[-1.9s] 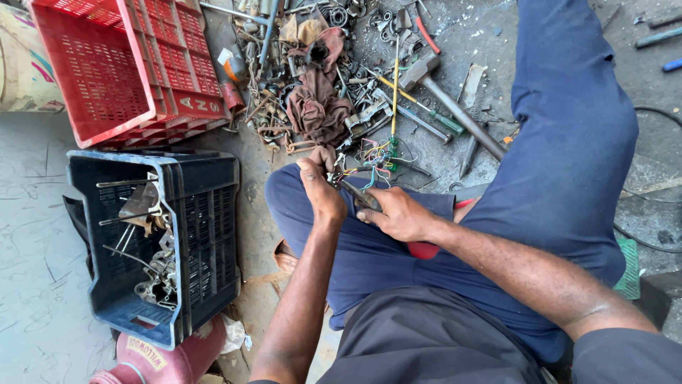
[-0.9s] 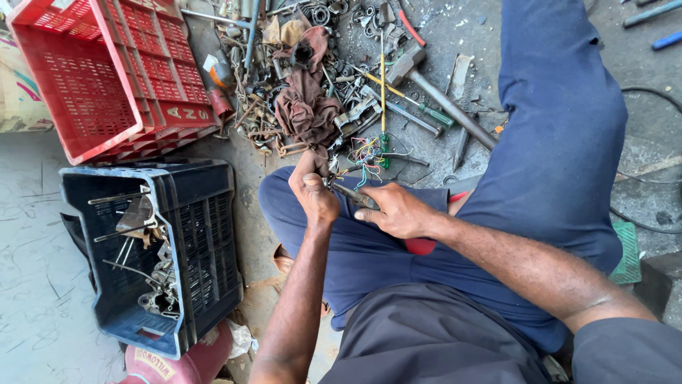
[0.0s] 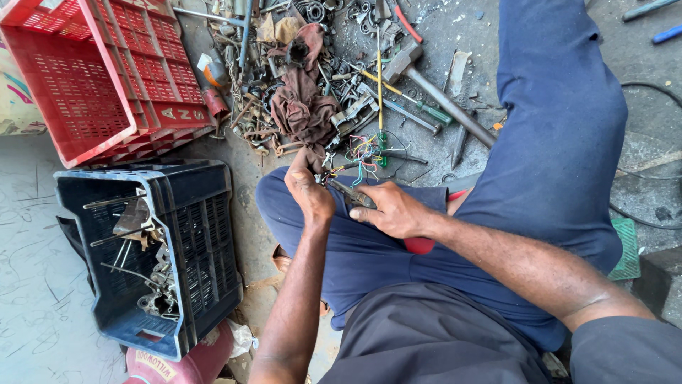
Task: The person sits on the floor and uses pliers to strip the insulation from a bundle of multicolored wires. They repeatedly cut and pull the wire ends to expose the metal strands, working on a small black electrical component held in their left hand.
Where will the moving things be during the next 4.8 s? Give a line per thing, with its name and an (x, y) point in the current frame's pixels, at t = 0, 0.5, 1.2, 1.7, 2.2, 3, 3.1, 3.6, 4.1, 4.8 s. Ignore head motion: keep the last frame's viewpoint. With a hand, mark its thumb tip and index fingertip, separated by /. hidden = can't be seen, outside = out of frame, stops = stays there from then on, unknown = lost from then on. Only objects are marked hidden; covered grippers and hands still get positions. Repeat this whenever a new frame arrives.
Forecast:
multicolored wire bundle with black sleeve: (363, 160) (365, 161) (372, 162) (355, 159) (353, 160) (361, 155) (363, 154) (369, 159) (370, 163) (350, 155)
small black electrical component: (321, 178) (323, 180) (335, 184) (322, 173) (322, 176) (331, 176) (331, 174) (333, 180) (334, 183) (320, 177)
left hand: (297, 175)/(314, 175) (293, 176)/(316, 177) (304, 147)/(333, 175) (280, 153)/(317, 166) (294, 164)/(318, 169) (309, 167)/(321, 174) (305, 163)/(322, 173) (305, 146)/(329, 167) (307, 144)/(332, 176) (282, 143)/(315, 169)
right hand: (351, 213)/(355, 195) (351, 210)/(358, 194) (349, 220)/(360, 227) (347, 209)/(356, 212) (348, 216)/(353, 214) (349, 210)/(354, 203) (349, 209)/(355, 200) (349, 215)/(361, 223) (356, 225)/(358, 237) (355, 209)/(357, 200)

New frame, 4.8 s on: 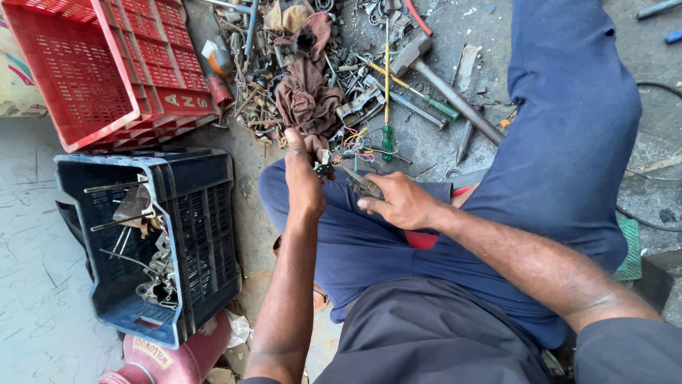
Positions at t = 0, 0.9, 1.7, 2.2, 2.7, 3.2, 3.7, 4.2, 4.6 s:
needle-nose pliers: (364, 187) (361, 183) (366, 176) (367, 185) (373, 176) (370, 177) (398, 171) (425, 139) (425, 151)
multicolored wire bundle with black sleeve: (355, 147) (353, 148) (360, 148) (360, 148) (364, 141) (363, 146) (320, 150) (271, 170) (271, 173)
small black electrical component: (324, 170) (329, 170) (343, 178) (339, 172) (332, 168) (336, 184) (313, 183) hidden hidden
left hand: (286, 134)/(318, 161) (300, 141)/(325, 153) (324, 157)/(344, 171) (318, 155)/(344, 160) (312, 157)/(339, 169) (317, 159)/(343, 169) (306, 159)/(317, 162) (265, 169)/(276, 169) (254, 186)/(263, 178)
right hand: (359, 203)/(361, 193) (356, 197)/(367, 179) (361, 190)/(372, 173) (355, 200)/(361, 206) (366, 189)/(364, 200) (373, 193)/(378, 179) (410, 187)/(400, 173) (437, 156)/(432, 142) (415, 162)/(414, 137)

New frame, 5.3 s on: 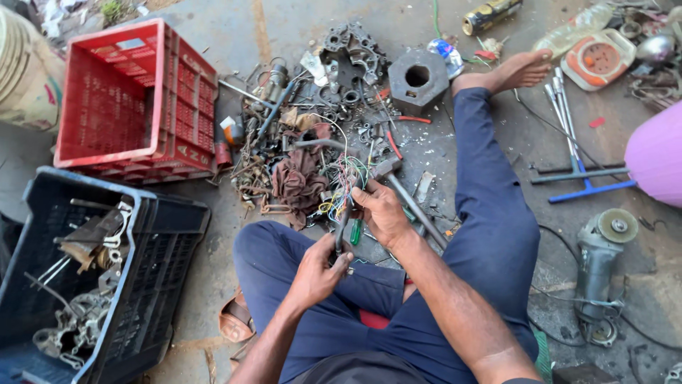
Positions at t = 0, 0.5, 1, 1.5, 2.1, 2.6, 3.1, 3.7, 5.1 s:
multicolored wire bundle with black sleeve: (345, 187) (348, 197) (363, 173) (391, 159) (398, 157) (421, 154) (423, 145) (371, 177) (340, 239)
small black electrical component: hidden (343, 266) (330, 230) (327, 221) hidden hidden hidden hidden hidden
left hand: (352, 255)/(347, 253) (340, 248)/(351, 250) (325, 226)/(330, 219) (316, 222)/(323, 213) (306, 198)/(310, 192) (335, 179)/(336, 167) (345, 172)/(340, 161) (361, 181)/(359, 162) (339, 237)/(348, 223)
right hand: (356, 191)/(352, 189) (351, 207)/(347, 201) (360, 189)/(356, 181) (396, 162)/(395, 158) (400, 166)/(398, 162) (421, 161)/(419, 156) (421, 162)/(420, 154) (369, 198)/(367, 187) (398, 177)/(399, 177)

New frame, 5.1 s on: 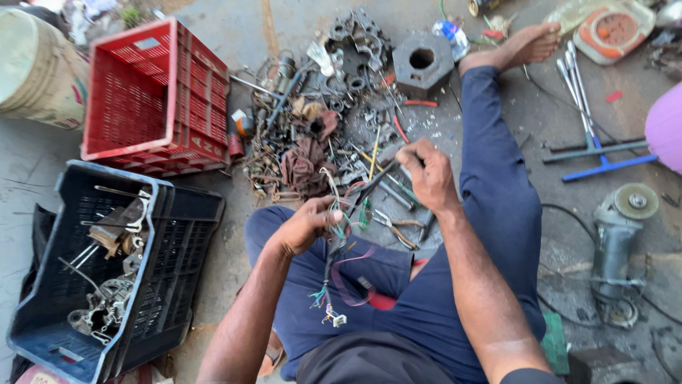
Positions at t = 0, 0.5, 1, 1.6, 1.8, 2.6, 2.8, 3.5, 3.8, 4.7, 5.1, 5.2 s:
multicolored wire bundle with black sleeve: (343, 219) (354, 204) (347, 183) (371, 200) (371, 201) (349, 184) (341, 188) (346, 192) (347, 189) (345, 183) (341, 176) (340, 175)
left hand: (342, 216)/(352, 204) (340, 231)/(336, 207) (309, 206)/(310, 213) (327, 237)/(327, 258) (322, 242)/(320, 266) (318, 215)/(318, 222) (300, 199)/(320, 212) (331, 164)/(342, 163) (333, 165)/(340, 166) (330, 166)/(327, 156) (328, 163)/(325, 155) (321, 160)/(319, 154)
right hand: (400, 154)/(402, 155) (417, 135)/(421, 138) (409, 152)/(417, 136) (436, 127)/(446, 125) (441, 124)/(451, 124) (361, 187)/(369, 163) (343, 193)/(347, 176) (349, 192)/(346, 207) (353, 189)/(342, 193) (359, 179)/(341, 188) (358, 179)/(346, 178) (369, 168)/(359, 167)

